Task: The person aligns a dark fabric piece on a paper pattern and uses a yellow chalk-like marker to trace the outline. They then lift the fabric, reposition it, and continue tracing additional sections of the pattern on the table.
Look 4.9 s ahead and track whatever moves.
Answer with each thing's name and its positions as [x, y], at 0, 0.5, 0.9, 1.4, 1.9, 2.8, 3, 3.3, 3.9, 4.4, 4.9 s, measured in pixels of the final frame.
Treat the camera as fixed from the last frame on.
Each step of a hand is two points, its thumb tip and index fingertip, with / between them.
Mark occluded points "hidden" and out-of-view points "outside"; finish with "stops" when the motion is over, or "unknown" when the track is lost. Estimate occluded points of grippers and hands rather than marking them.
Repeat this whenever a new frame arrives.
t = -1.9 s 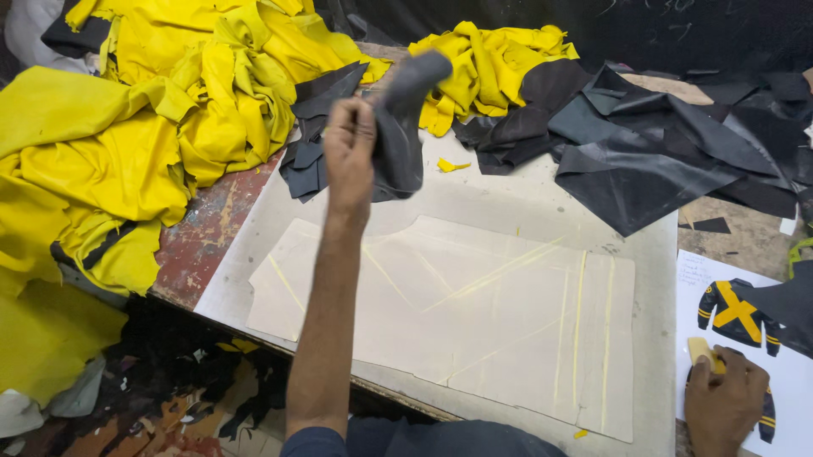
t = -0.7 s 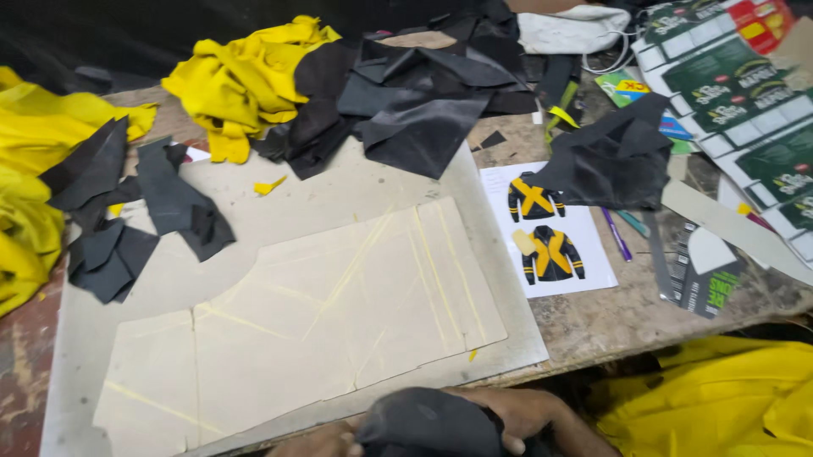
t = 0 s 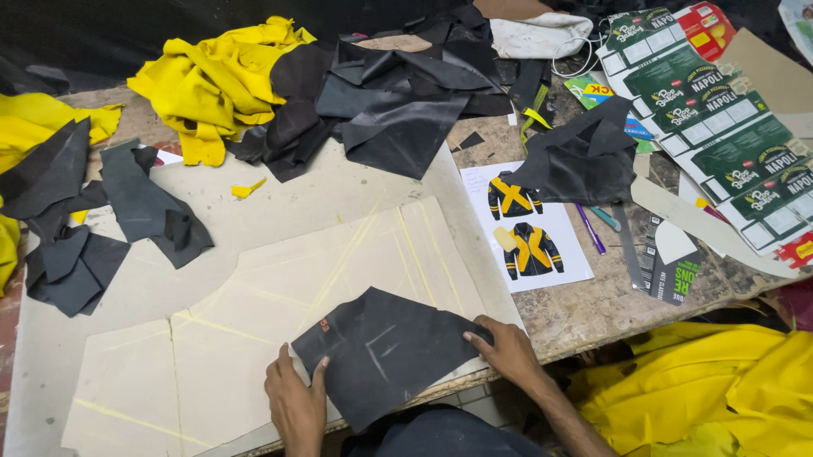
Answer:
dark triangular leather piece with red stamp: [381, 353] [401, 351] [414, 352] [409, 352] [412, 350] [403, 365] [411, 365] [399, 365] [401, 366] [392, 366] [398, 357]
left hand: [326, 360]/[285, 349] [339, 364]/[335, 355] [345, 402]/[338, 361] [341, 380]/[334, 359] [341, 376]/[335, 364] [331, 382]/[321, 357] [331, 378]/[327, 355] [318, 383]/[305, 362] [319, 382]/[299, 365] [317, 375]/[280, 361] [308, 363]/[289, 345]
right hand: [468, 337]/[473, 328] [476, 329]/[480, 327] [482, 324]/[482, 318] [491, 325]/[496, 328] [496, 320]/[503, 320] [488, 338]/[490, 336] [491, 337]/[493, 336] [485, 338]/[488, 336] [490, 340]/[491, 337] [489, 337]/[488, 333] [482, 317]/[478, 311]

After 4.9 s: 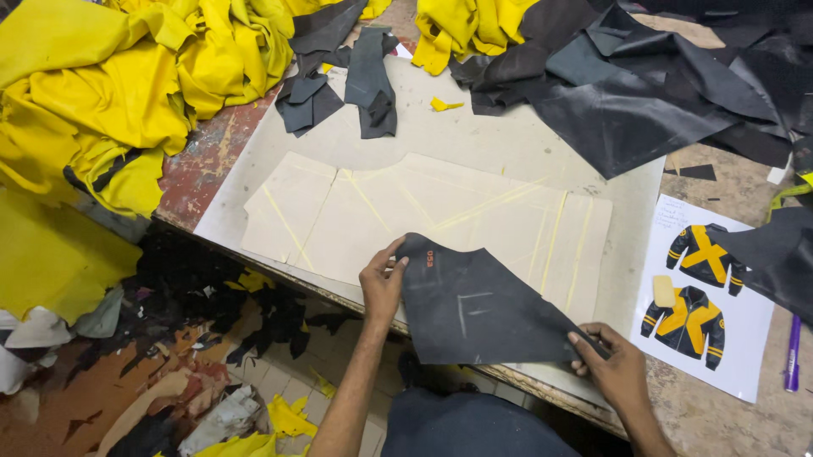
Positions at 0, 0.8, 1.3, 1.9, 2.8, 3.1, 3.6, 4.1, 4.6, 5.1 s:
dark triangular leather piece with red stamp: [473, 308] [426, 219] [420, 202] [416, 200] [430, 196] [420, 200] stops
left hand: [406, 261]/[402, 238] [365, 213]/[349, 187] [356, 198]/[339, 173] [355, 197]/[337, 173] [389, 212]/[386, 198] [347, 196]/[330, 174] [375, 213]/[350, 189] stops
right hand: [570, 336]/[571, 330] [531, 201]/[541, 185] [523, 186]/[541, 169] [520, 186]/[540, 169] [445, 240]/[445, 218] stops

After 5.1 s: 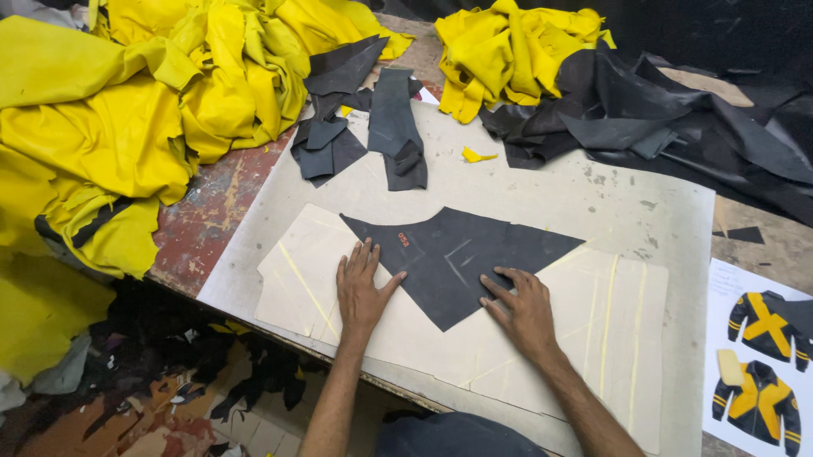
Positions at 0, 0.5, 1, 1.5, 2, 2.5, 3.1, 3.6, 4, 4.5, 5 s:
dark triangular leather piece with red stamp: [455, 260] [452, 262] [454, 262] [450, 264] [449, 265] [451, 264] [450, 265] [452, 264] [459, 267] [472, 269] [483, 278]
left hand: [404, 276]/[375, 248] [396, 273]/[376, 250] [390, 273]/[373, 251] [388, 273]/[373, 252] [388, 272]/[373, 251] [392, 272]/[375, 251] [391, 272]/[374, 251] [393, 270]/[376, 251] [426, 269]/[406, 249] [556, 282]/[552, 261] [563, 279]/[561, 270]
right hand: [482, 304]/[483, 281] [482, 308]/[484, 286] [480, 308]/[482, 286] [478, 311]/[480, 289] [477, 312]/[480, 290] [479, 312]/[482, 289] [479, 313]/[482, 290] [480, 311]/[483, 289] [478, 313]/[483, 289] [625, 409]/[624, 393] outside

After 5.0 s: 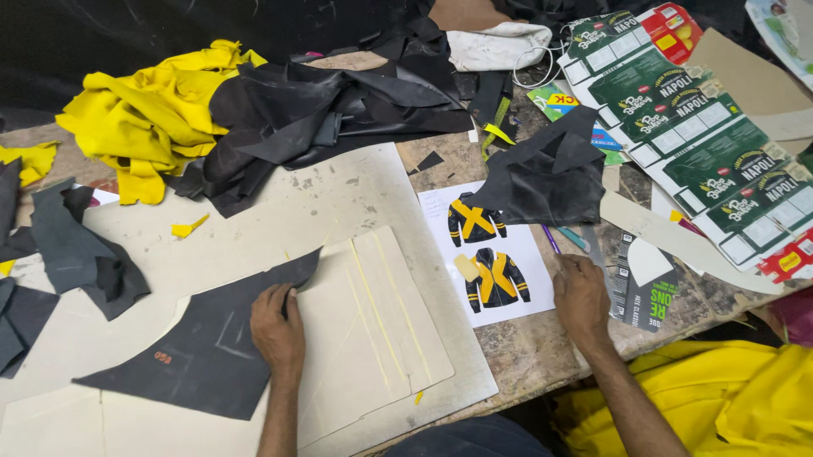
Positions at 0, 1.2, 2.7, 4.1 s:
dark triangular leather piece with red stamp: [213, 349] [333, 258] [290, 277] [326, 250]
beige paper pattern: [254, 368] [254, 368] outside [259, 403]
steel ruler: [594, 251] [590, 268] [423, 236] [423, 236]
left hand: [294, 292]/[289, 285] [422, 320]/[393, 270] outside outside/[199, 448]
right hand: [558, 278]/[560, 256] [589, 306]/[613, 307] [349, 328]/[331, 304] [414, 382]/[408, 341]

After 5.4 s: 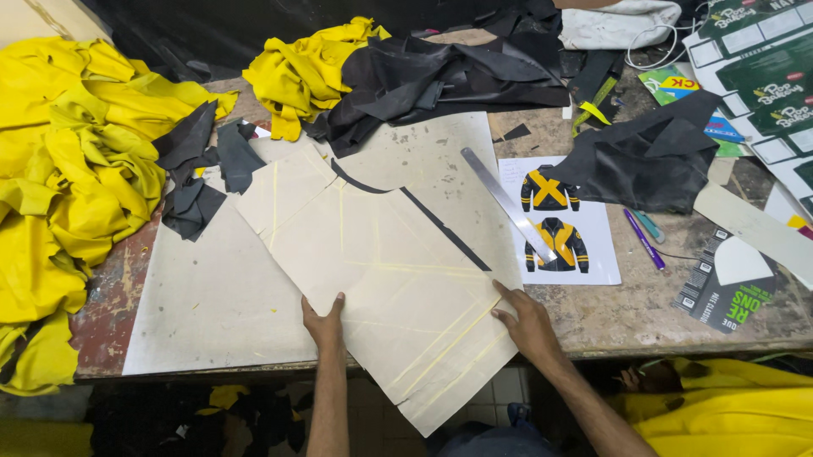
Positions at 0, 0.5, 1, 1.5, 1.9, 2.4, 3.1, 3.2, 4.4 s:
teal utility knife: [648, 225] [648, 225] [648, 225] [648, 225] [648, 225] [648, 225] [648, 225] [634, 196] [410, 206]
black glossy leather scrap: [638, 155] [638, 155] [638, 155] [638, 155] [638, 155] [638, 155] [687, 113] [682, 128] [682, 128]
left hand: [343, 297]/[316, 287] [345, 296]/[318, 287] [345, 297]/[315, 287] [353, 298]/[307, 293] [463, 271]/[421, 235] [467, 277]/[422, 235] [466, 277]/[420, 234] [466, 277]/[420, 234] [449, 271]/[403, 212]
right hand: [493, 314]/[497, 283] [495, 312]/[499, 286] [495, 313]/[501, 284] [498, 313]/[503, 283] [500, 316]/[504, 286] [657, 253]/[654, 233] [676, 160]/[677, 143] [651, 183]/[652, 183] [412, 214]/[410, 201]

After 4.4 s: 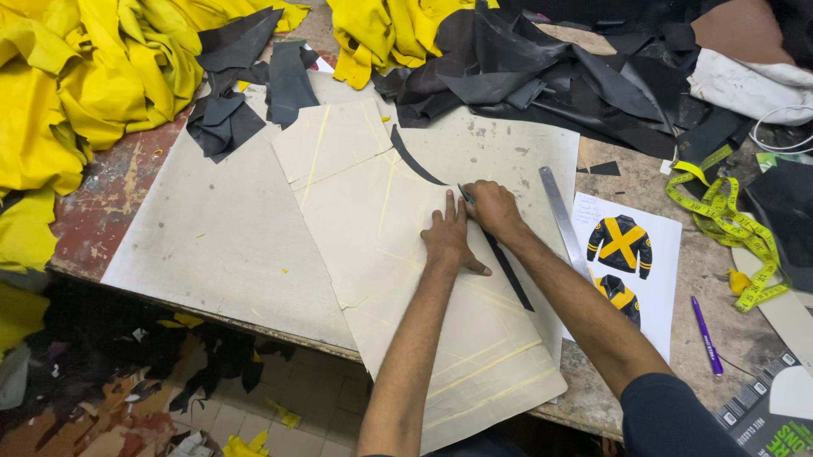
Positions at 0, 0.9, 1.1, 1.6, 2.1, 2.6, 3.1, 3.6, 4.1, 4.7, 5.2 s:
dark triangular leather piece with red stamp: [489, 241] [489, 241] [489, 241] [489, 241] [465, 241] [519, 205] [447, 272] [418, 280] [411, 245] [396, 209] [399, 208]
beige paper pattern: [413, 273] [413, 273] [413, 273] [415, 280] [370, 280] [351, 255] [358, 232] stops
teal utility knife: [465, 194] [530, 309] [556, 342] [612, 288] [618, 264] stops
left hand: [485, 279]/[456, 199] [485, 277]/[456, 196] [487, 278]/[456, 197] [380, 359]/[352, 362] [317, 358]/[321, 349] [339, 341]/[329, 329] [394, 350]/[394, 288] [328, 235]/[333, 234] [327, 232]/[322, 225] [326, 181]/[319, 172] [324, 177]/[320, 173]
right hand: [466, 204]/[467, 189] [537, 325]/[530, 302] [556, 341]/[550, 325] [623, 308]/[610, 293] [515, 301]/[527, 289] [586, 184]/[589, 191] [481, 358]/[448, 332] [519, 252]/[499, 248] [506, 240]/[501, 233] [487, 205]/[482, 195] [492, 203]/[488, 192]

